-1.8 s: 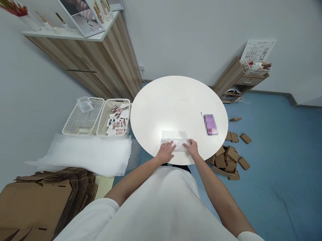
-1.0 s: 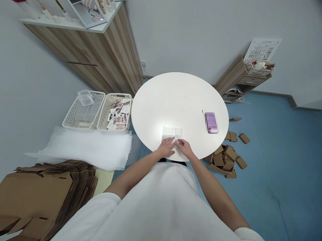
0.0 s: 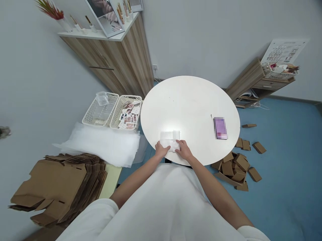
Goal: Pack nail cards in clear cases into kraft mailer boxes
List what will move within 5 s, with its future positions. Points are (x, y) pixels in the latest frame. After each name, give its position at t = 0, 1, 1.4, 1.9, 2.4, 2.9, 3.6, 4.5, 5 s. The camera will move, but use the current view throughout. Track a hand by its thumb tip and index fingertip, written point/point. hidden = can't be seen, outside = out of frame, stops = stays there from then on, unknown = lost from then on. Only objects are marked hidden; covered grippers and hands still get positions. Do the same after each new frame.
white foam-wrapped nail card case: (170, 141) (173, 139) (173, 138) (173, 138) (174, 144) (176, 142) (176, 143) (170, 138) (150, 120)
left hand: (168, 146)/(160, 141) (173, 153)/(175, 149) (171, 150)/(174, 144) (172, 151)/(174, 142) (172, 150)/(173, 147) (172, 142)/(171, 141) (170, 141)/(168, 140) (165, 141)/(164, 138) (147, 129)/(145, 123)
right hand: (177, 151)/(177, 141) (176, 145)/(176, 141) (177, 146)/(176, 141) (175, 152)/(171, 140) (175, 150)/(175, 148) (179, 139)/(182, 136) (183, 147)/(183, 146) (174, 140)/(175, 135) (152, 123)/(154, 120)

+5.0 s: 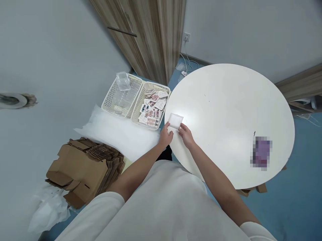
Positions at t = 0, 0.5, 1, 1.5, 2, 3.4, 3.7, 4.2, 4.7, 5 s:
kraft cardboard mailer box: (80, 171) (80, 171) (80, 171) (80, 171) (80, 171) (80, 172) (79, 169) (71, 177) (78, 174) (103, 155)
left hand: (171, 132)/(170, 123) (172, 132)/(170, 122) (171, 144)/(170, 136) (173, 172)/(172, 164) (141, 181)/(140, 171) (88, 187)/(95, 184) (77, 195)/(85, 188) (80, 202)/(84, 196) (68, 212)/(50, 210) (87, 189)/(86, 179)
right hand: (180, 129)/(181, 123) (179, 127)/(180, 121) (186, 142)/(186, 135) (183, 160)/(181, 156) (151, 166)/(151, 161) (97, 183)/(97, 176) (110, 182)/(107, 173) (71, 184)/(77, 164) (90, 167)/(92, 153) (125, 163)/(127, 146)

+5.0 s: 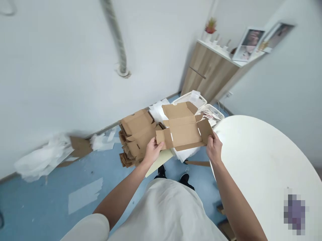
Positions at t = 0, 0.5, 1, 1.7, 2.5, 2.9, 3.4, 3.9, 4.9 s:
kraft cardboard mailer box: (183, 128) (241, 158) (252, 177) (248, 176) (247, 175) (248, 176) (245, 175) (239, 172) (236, 172)
left hand: (162, 143)/(160, 137) (216, 157)/(215, 155) (234, 171)/(232, 161) (233, 189)/(239, 180) (234, 182)/(244, 175) (233, 184)/(248, 172) (234, 183)/(244, 169) (226, 168)/(226, 165) (230, 171)/(227, 166)
right hand: (211, 138)/(209, 130) (270, 188)/(261, 186) (274, 209)/(269, 204) (268, 189)/(267, 184) (265, 184)/(260, 179) (268, 186)/(262, 180) (242, 194)/(252, 178) (239, 192)/(249, 177) (234, 193)/(245, 176)

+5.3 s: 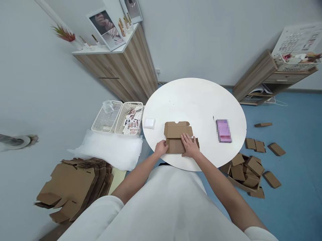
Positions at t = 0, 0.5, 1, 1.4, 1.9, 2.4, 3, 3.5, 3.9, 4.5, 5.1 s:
kraft cardboard mailer box: (177, 139) (177, 138) (178, 138) (179, 139) (178, 138) (181, 138) (185, 133) (187, 131) stops
left hand: (167, 146)/(167, 144) (168, 148)/(164, 137) (169, 155)/(170, 136) (169, 155)/(169, 136) (170, 156)/(170, 137) (171, 155)/(170, 137) (176, 146)/(173, 138) (181, 148)/(175, 137) (161, 137)/(156, 132) (148, 130)/(145, 123) (152, 133)/(153, 126)
right hand: (182, 156)/(181, 136) (180, 156)/(180, 137) (178, 157)/(180, 138) (191, 151)/(199, 146) (185, 148)/(187, 146) (188, 149)/(188, 147) (190, 145)/(193, 141) (195, 145)/(200, 139) (179, 139)/(179, 134) (152, 123)/(155, 122) (160, 131)/(162, 126)

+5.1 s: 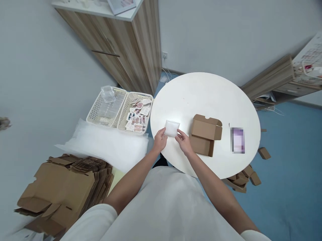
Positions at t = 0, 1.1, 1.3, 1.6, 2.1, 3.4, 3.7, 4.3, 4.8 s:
white foam-wrapped nail card case: (172, 129) (207, 149) (209, 150) (209, 150) (209, 150) hidden hidden hidden hidden
kraft cardboard mailer box: (205, 136) (205, 136) (205, 136) (205, 136) (203, 135) (195, 143) stops
left hand: (165, 136)/(166, 127) (198, 154)/(197, 154) (196, 148)/(196, 148) (191, 130)/(188, 131) (189, 126)/(194, 128) (190, 155)/(187, 145) (194, 159)/(193, 147) (192, 148)/(191, 142) (195, 147)/(193, 140)
right hand: (176, 136)/(177, 129) (204, 155)/(202, 150) (213, 151)/(211, 146) (227, 138)/(220, 136) (231, 132)/(216, 129) (212, 159)/(213, 149) (213, 162)/(213, 150) (221, 147)/(214, 144) (220, 147)/(214, 142)

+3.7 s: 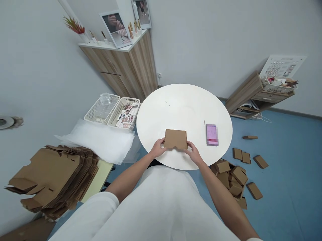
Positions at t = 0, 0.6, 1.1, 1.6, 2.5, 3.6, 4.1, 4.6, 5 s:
kraft cardboard mailer box: (176, 139) (176, 139) (176, 140) (176, 139) (173, 144) (181, 148) (221, 175) (231, 178) (231, 178)
left hand: (167, 148)/(168, 138) (167, 138)/(167, 135) (168, 135)/(168, 132) (166, 136)/(167, 135) (166, 145)/(163, 136) (173, 139)/(175, 138) (245, 172)/(242, 169) (251, 186)/(247, 175) (206, 162)/(205, 157)
right hand: (185, 150)/(187, 141) (189, 135)/(186, 135) (188, 135)/(186, 133) (188, 136)/(186, 135) (180, 151)/(184, 145) (193, 153)/(196, 149) (264, 199)/(261, 196) unknown

